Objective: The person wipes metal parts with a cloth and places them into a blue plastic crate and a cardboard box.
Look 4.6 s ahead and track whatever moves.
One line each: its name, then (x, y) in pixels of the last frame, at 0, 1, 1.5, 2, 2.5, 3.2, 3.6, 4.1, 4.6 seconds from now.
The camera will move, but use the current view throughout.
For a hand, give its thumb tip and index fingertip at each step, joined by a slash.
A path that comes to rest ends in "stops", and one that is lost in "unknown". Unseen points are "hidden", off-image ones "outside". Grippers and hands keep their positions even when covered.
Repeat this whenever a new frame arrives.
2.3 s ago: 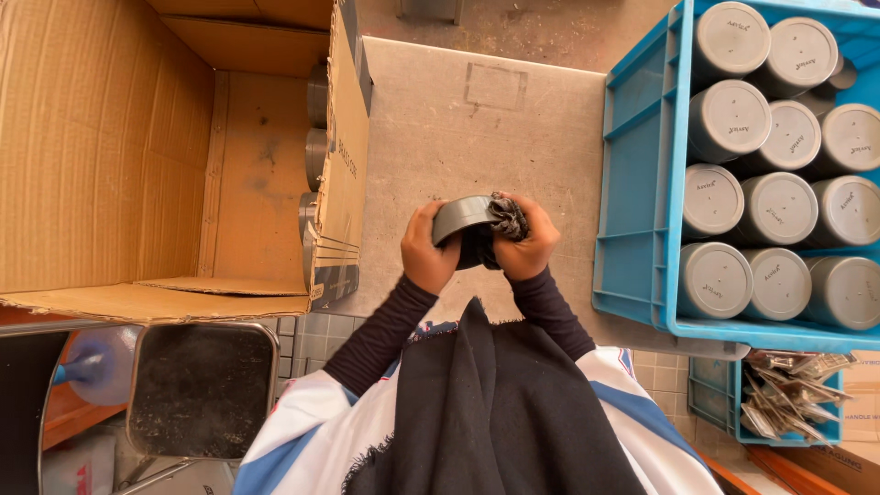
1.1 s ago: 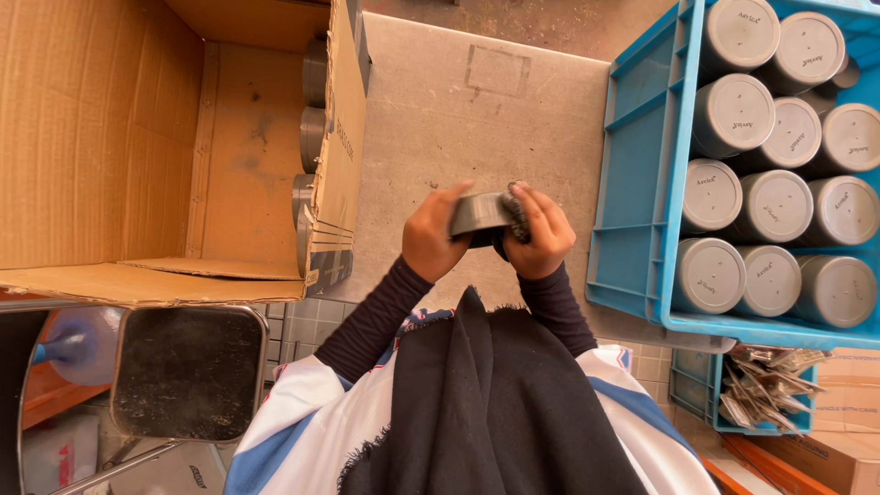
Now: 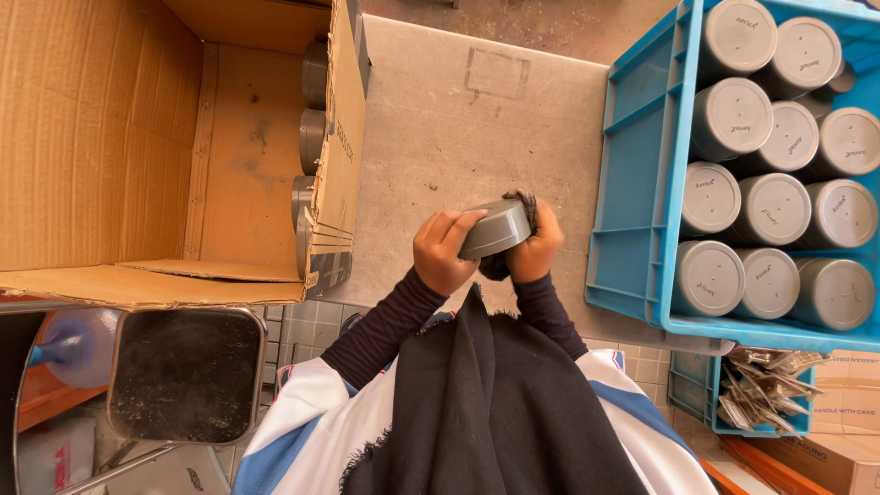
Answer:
gray round metal cap: (494, 230) (470, 234) (468, 226) (450, 189) (457, 202) (469, 208) (476, 202) (467, 205) (484, 207)
gray striped cloth: (520, 210) (500, 212) (518, 216) (460, 263) (491, 190) (486, 180) (471, 196) (455, 220) (537, 173)
left hand: (479, 237)/(481, 218) (471, 234)/(463, 221) (470, 237)/(463, 209) (437, 188)/(418, 182) (452, 197)/(443, 188) (459, 197)/(455, 177) (455, 193)/(456, 177) (445, 178)/(448, 172) (437, 181)/(459, 178)
right hand: (516, 220)/(516, 203) (488, 223)/(479, 216) (490, 218)/(480, 205) (468, 233)/(469, 231) (462, 238)/(474, 203) (480, 213)/(496, 214) (454, 225)/(471, 223) (475, 271)/(475, 240) (525, 172)/(513, 194)

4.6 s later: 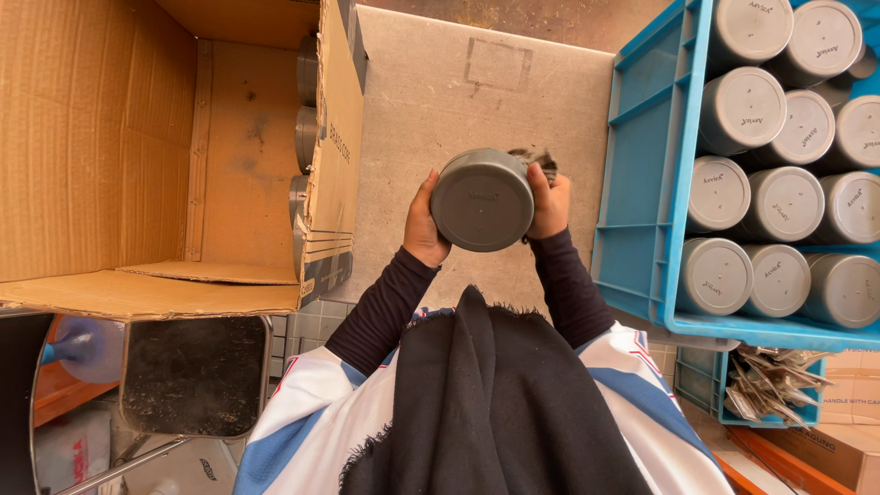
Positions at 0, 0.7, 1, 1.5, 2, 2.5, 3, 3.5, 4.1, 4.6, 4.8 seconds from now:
gray round metal cap: (483, 201) (463, 205) (435, 163) (458, 156) (452, 204) (447, 198) (458, 208) (448, 201) (445, 194) (439, 207) (436, 198)
gray striped cloth: (538, 165) (478, 138) (466, 205) (487, 187) (493, 168) (484, 204) (488, 203) (477, 169) (476, 207) (458, 223) (454, 216)
left hand: (435, 175)/(457, 170) (426, 187)/(450, 195) (384, 154)/(409, 157) (402, 158)/(430, 163) (427, 189)/(449, 198) (409, 183)/(421, 192) (420, 185)/(437, 186) (419, 177)/(443, 178) (410, 178)/(427, 177) (410, 188)/(442, 190) (413, 182)/(425, 182)
right hand: (524, 164)/(512, 187) (479, 165)/(484, 133) (427, 245)/(431, 236) (449, 220)/(441, 193) (443, 187)/(447, 180) (478, 157)/(471, 163) (480, 158)/(474, 146) (449, 181)/(444, 173) (485, 161)/(475, 151) (434, 167)/(439, 173) (444, 171)/(453, 153)

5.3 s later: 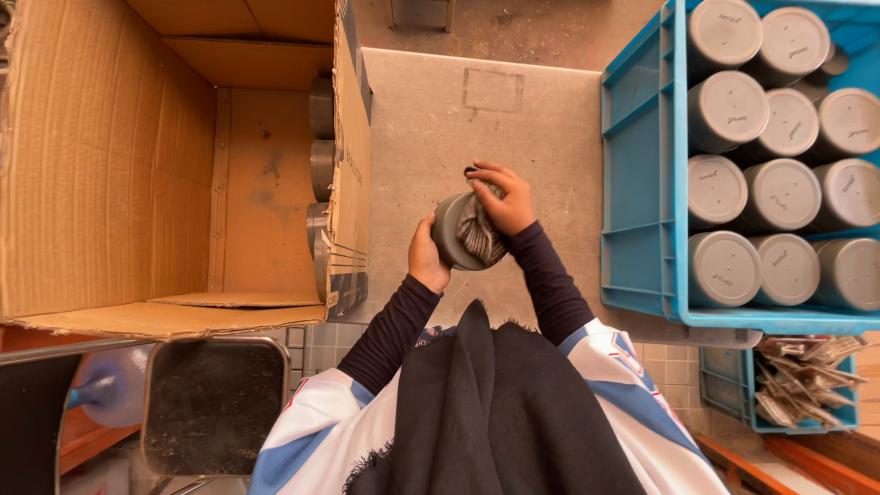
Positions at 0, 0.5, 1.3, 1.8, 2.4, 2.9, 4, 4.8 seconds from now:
gray round metal cap: (465, 231) (457, 221) (468, 266) (464, 224) (502, 233) (513, 238) (859, 126) (827, 102)
gray striped cloth: (480, 230) (476, 239) (491, 238) (493, 250) (561, 254) stops
left hand: (436, 214)/(449, 215) (423, 221)/(442, 216) (467, 225)/(463, 237) (448, 206)/(438, 207) (483, 213)/(473, 206) (529, 283)/(495, 208) (820, 187)/(829, 87) (789, 157)/(791, 67)
right hand: (466, 188)/(460, 178) (486, 217)/(492, 214) (492, 207)/(484, 218) (496, 234)/(520, 222) (495, 273)/(522, 214) (503, 278)/(527, 220) (791, 171)/outside (765, 146)/(855, 106)

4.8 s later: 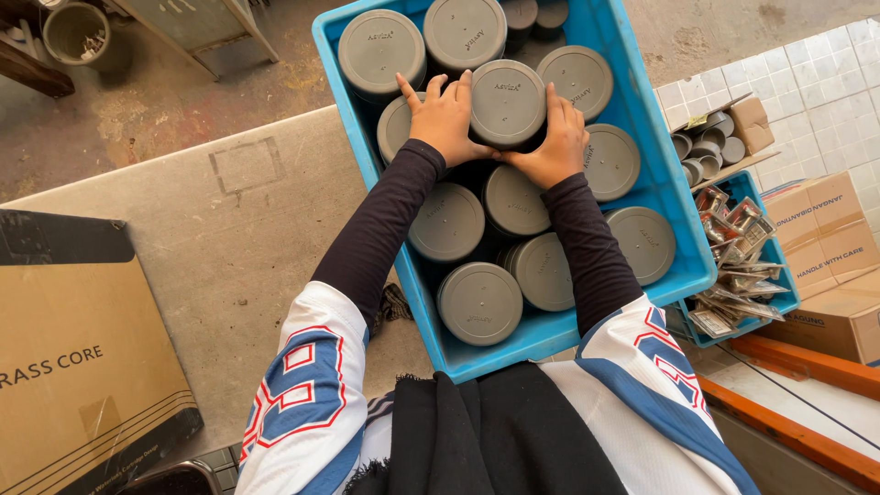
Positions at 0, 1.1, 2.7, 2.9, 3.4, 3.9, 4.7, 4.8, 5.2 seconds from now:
gray round metal cap: (506, 104) (450, 152) stops
gray round metal cap: hidden hidden outside outside outside (83, 357) (244, 366) (243, 366) (234, 368)
gray striped cloth: (392, 305) (392, 305) (392, 305) (392, 305) (392, 305) (392, 305) (381, 306) (383, 310) (337, 330)
left hand: (511, 164)/(470, 70) (77, 348)/outside (15, 397)/(40, 393) outside outside (233, 331)/(147, 262) (321, 372)/(269, 315) (321, 371)/(268, 316) (317, 367)/(257, 318)
right hand: (487, 158)/(554, 85) (70, 340)/(46, 283) (57, 424)/(39, 388) outside/(28, 372) outside (198, 245)/(201, 231) (348, 338)/(341, 311) (368, 350)/(356, 314) (305, 389)/(301, 327)

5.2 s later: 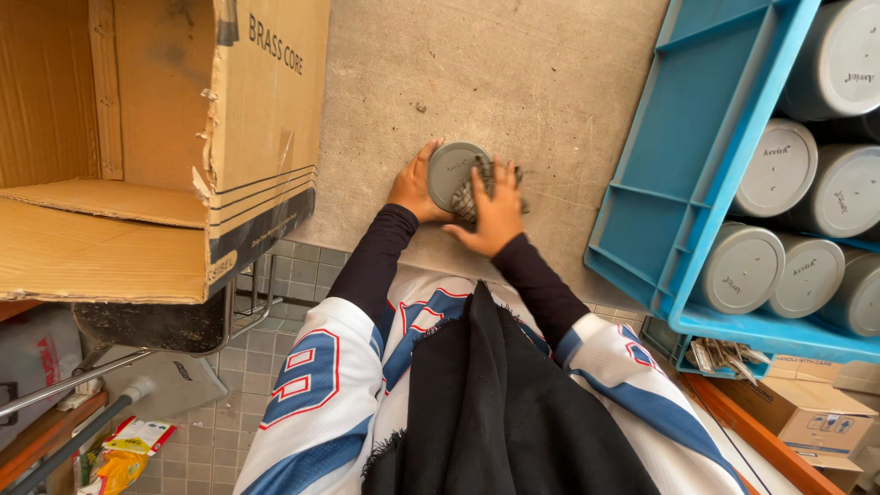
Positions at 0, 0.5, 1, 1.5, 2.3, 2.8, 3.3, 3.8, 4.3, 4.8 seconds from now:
gray round metal cap: (458, 177) (461, 174) (450, 175) (454, 174) (458, 172) (451, 171) (464, 177) (465, 151) (474, 185) (468, 185)
gray striped cloth: (481, 190) (466, 168) (474, 137) (492, 148) (486, 173) (480, 146) (517, 192) (465, 195) (529, 174) (531, 171)
left hand: (471, 219)/(445, 130) (457, 195)/(438, 125) (466, 217)/(433, 129) (470, 218)/(436, 129) (456, 204)/(437, 130) (468, 217)/(432, 130) (472, 226)/(451, 138) (479, 176)/(465, 151) (483, 219)/(454, 165) (440, 203)/(439, 168)
right hand: (438, 232)/(469, 167) (422, 203)/(423, 160) (441, 146)/(432, 137) (469, 151)/(464, 128) (429, 207)/(421, 191) (434, 138)/(432, 132) (485, 197)/(494, 168) (454, 218)/(453, 176) (492, 166)/(528, 152) (498, 188)/(506, 169)

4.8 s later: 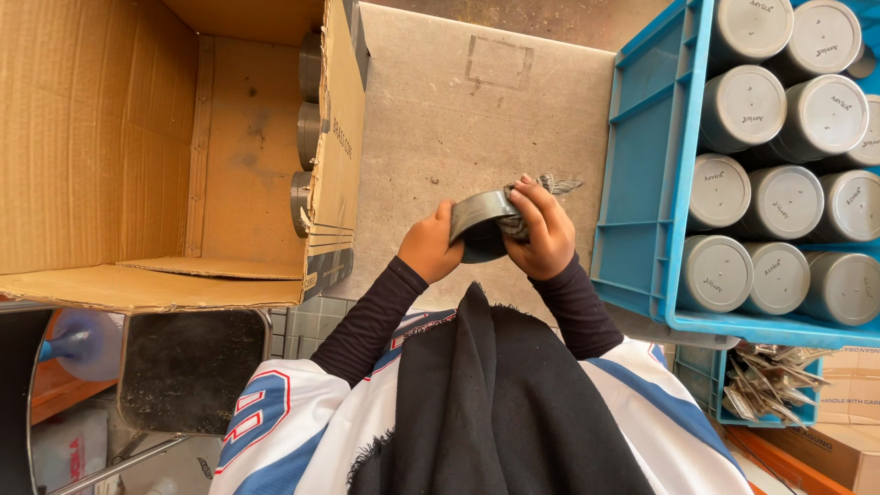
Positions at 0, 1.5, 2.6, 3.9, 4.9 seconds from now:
gray round metal cap: (483, 223) (492, 217) (487, 175) (491, 203) (469, 194)
gray striped cloth: (529, 205) (559, 174) (496, 201) (522, 215) (498, 193)
left hand: (461, 244)/(457, 218) (509, 258)/(478, 205) (465, 191)/(456, 168) (503, 232)/(470, 193) (482, 188)/(459, 164)
right hand: (506, 219)/(511, 199) (494, 217)/(518, 184) (492, 198)/(502, 187) (498, 201)/(556, 164) (487, 198)/(513, 173)

